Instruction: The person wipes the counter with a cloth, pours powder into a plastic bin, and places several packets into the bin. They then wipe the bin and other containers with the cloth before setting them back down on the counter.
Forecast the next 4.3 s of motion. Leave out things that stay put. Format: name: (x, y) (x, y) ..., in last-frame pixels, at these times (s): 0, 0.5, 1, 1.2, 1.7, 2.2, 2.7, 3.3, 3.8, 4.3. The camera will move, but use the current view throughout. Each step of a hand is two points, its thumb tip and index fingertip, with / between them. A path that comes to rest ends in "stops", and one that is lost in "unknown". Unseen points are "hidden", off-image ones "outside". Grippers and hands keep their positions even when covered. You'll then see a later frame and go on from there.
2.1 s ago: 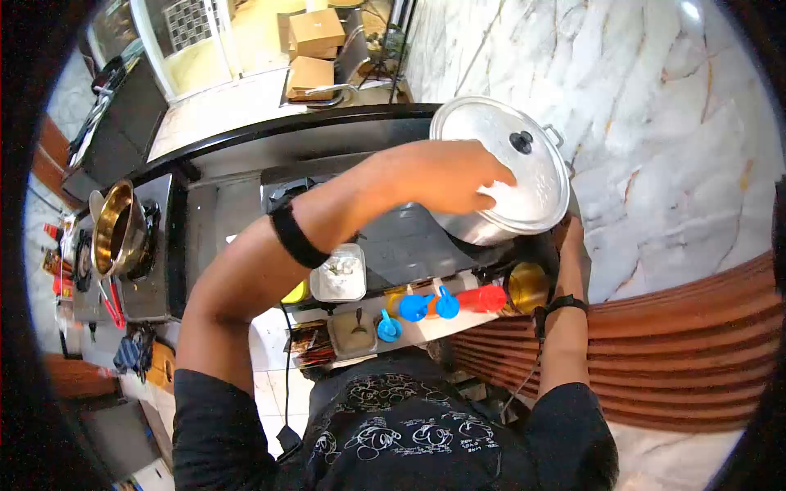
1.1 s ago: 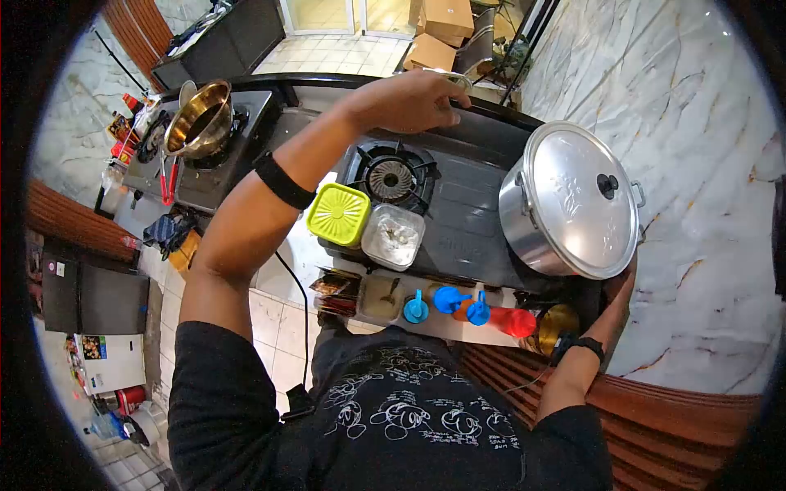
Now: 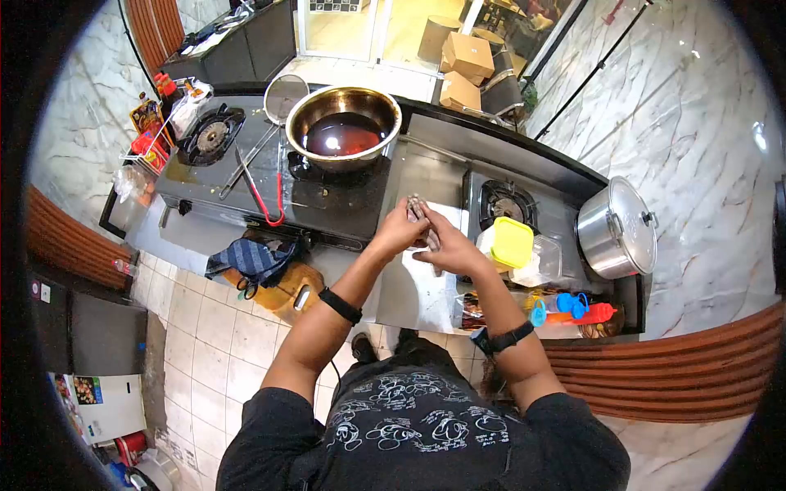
small brown checked cloth: (422, 221) (443, 162) (431, 167) (411, 164) (402, 216) (391, 314) (441, 239) (438, 197) (405, 263) (427, 291)
left hand: (428, 220)/(411, 198) (418, 272)/(421, 252) (415, 238)/(419, 223) (419, 225)/(424, 213) (422, 231)/(429, 218) (402, 288)/(410, 280) (401, 290)/(414, 277) (411, 283)/(411, 259) stops
right hand: (420, 249)/(423, 205) (449, 174)/(451, 165) (434, 173)/(442, 161) (414, 171)/(412, 159) (409, 232)/(403, 222) (397, 322)/(386, 307) (445, 258)/(450, 239) (445, 212)/(444, 194) (412, 278)/(408, 262) (431, 303)/(432, 285)

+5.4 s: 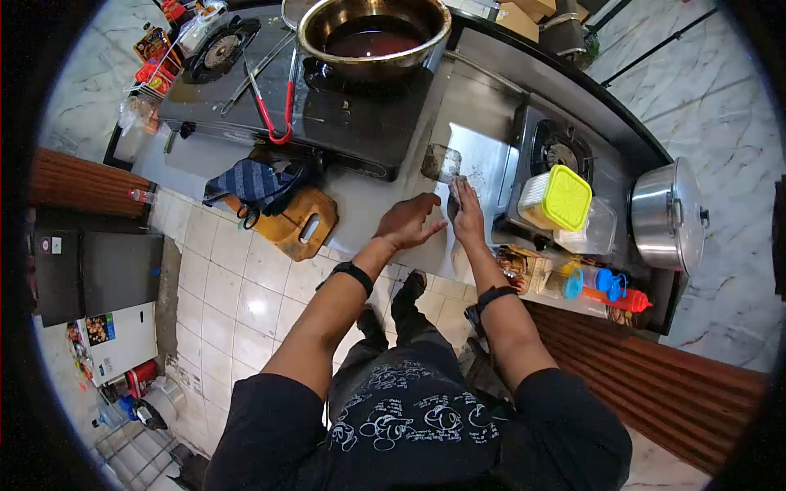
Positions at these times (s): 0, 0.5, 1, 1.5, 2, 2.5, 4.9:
small brown checked cloth: (454, 196) (461, 215) (467, 129) (477, 160) (430, 255) (447, 255) (418, 253)
right hand: (462, 207)/(455, 186) (469, 236)/(470, 215) (474, 137)/(469, 123) (474, 176)/(481, 157) (425, 280)/(431, 260) (437, 273)/(440, 255) (411, 264)/(410, 244)

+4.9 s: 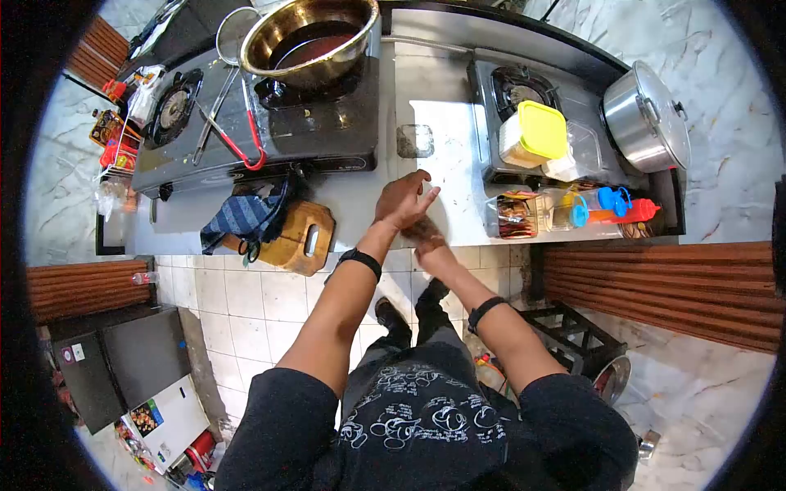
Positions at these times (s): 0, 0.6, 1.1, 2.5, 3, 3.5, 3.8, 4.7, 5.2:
small brown checked cloth: (421, 231) (442, 213) (434, 270) (359, 226) stops
dark blue striped towel: (246, 218) (246, 218) (246, 218) (247, 217) (297, 287) (433, 305) (467, 303) (468, 308) (516, 297)
left hand: (438, 191)/(426, 182) (436, 190)/(425, 181) (404, 262)/(410, 261) (226, 224)/(220, 210) (266, 338)/(248, 315) (393, 325)/(389, 293) (429, 320)/(435, 296) (485, 326)/(482, 303) (510, 310)/(515, 293)
right hand: (418, 244)/(411, 225) (436, 242)/(436, 231) (444, 293)/(438, 278) (365, 309)/(359, 291) (310, 310)/(313, 277) (466, 318)/(471, 279) (502, 327)/(501, 305) (512, 289)/(491, 293) (552, 286)/(524, 274)

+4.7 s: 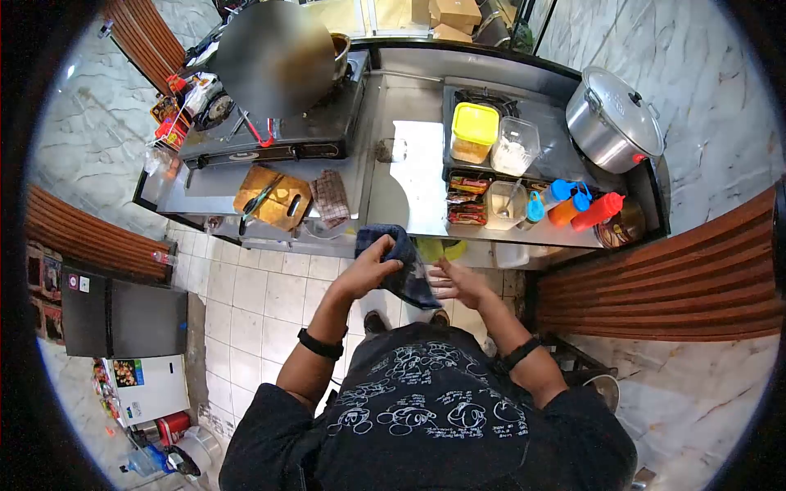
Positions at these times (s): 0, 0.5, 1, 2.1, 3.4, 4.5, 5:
dark blue striped towel: (397, 261) (454, 267) (516, 276) (459, 224) (466, 229) (481, 228) (486, 198)
clear plastic bin of packets: (467, 200) (467, 200) (467, 200) (412, 222) (412, 187) (453, 174) (431, 154)
left hand: (401, 267)/(403, 250) (436, 268)/(440, 251) (490, 273)/(501, 260) (402, 236)/(408, 231) (392, 201)/(392, 203) (485, 229)/(417, 157) (470, 193)/(389, 150)
right hand: (444, 254)/(432, 265) (480, 250)/(461, 246) (516, 276)/(513, 266) (469, 236)/(471, 206) (471, 242)/(475, 211) (503, 197)/(475, 189) (489, 225)/(503, 182)

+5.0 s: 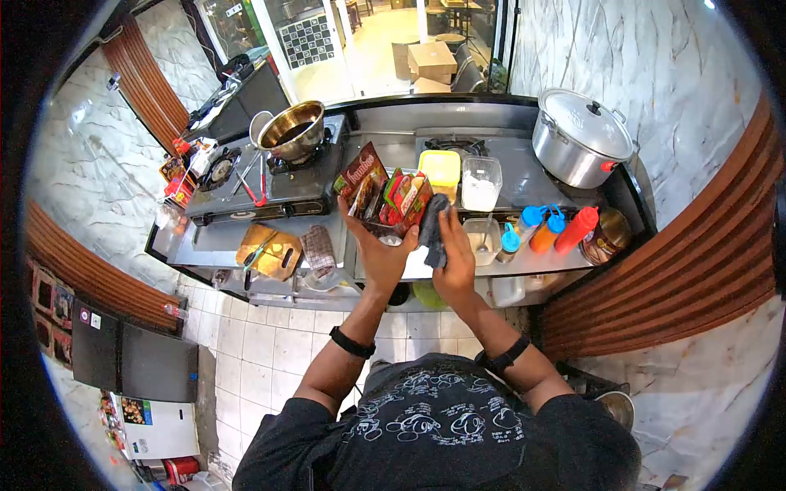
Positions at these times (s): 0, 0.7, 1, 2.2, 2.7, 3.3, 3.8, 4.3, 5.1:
dark blue striped towel: (435, 230) (442, 235) (470, 203) (449, 231) (442, 245) (429, 252) (431, 264) (468, 287) (490, 283)
clear plastic bin of packets: (386, 199) (365, 203) (435, 226) (402, 220) (395, 230) (390, 242) (393, 246) (395, 250) (397, 236)
left hand: (415, 227)/(339, 198) (398, 231)/(319, 206) (435, 266)/(384, 211) (402, 252)/(372, 218) (380, 250)/(386, 226) (356, 253)/(371, 236) (367, 254)/(369, 250) (392, 257)/(399, 263) (458, 187)/(424, 174)
right hand: (443, 254)/(445, 213) (449, 240)/(458, 221) (458, 225)/(464, 204) (453, 249)/(455, 214) (444, 259)/(447, 225) (428, 262)/(438, 233) (437, 279)/(435, 249) (471, 290)/(471, 273) (495, 289)/(495, 273)

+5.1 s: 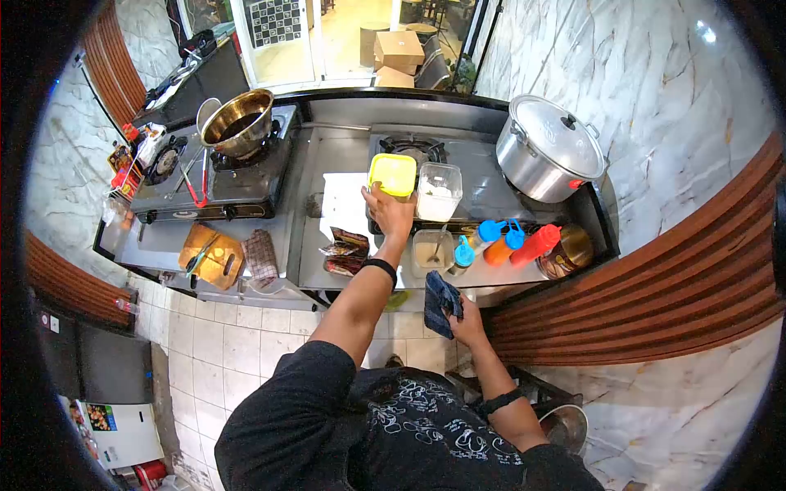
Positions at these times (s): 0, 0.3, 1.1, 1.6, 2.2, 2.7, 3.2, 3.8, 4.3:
dark blue striped towel: (441, 303) (448, 300) (374, 238) (373, 246) (359, 265) (404, 260) (420, 251) (388, 292) (435, 240)
plastic container with yellow-green lid: (392, 179) (379, 186) (328, 265) (316, 263) (318, 282) (339, 282) (371, 274) (330, 260) (364, 278)
left hand: (413, 196)/(376, 181) (393, 193)/(359, 183) (311, 249)/(303, 212) (283, 243)/(305, 213) (281, 255)/(302, 216) (282, 265)/(315, 209) (371, 274)/(317, 227) (309, 259)/(333, 225) (329, 269)/(340, 229)
right hand: (447, 309)/(447, 292) (453, 304)/(456, 289) (372, 260)/(376, 210) (377, 269)/(375, 224) (366, 295)/(359, 256) (397, 272)/(404, 241) (384, 277)/(428, 230) (383, 312)/(389, 279) (392, 274)/(429, 222)

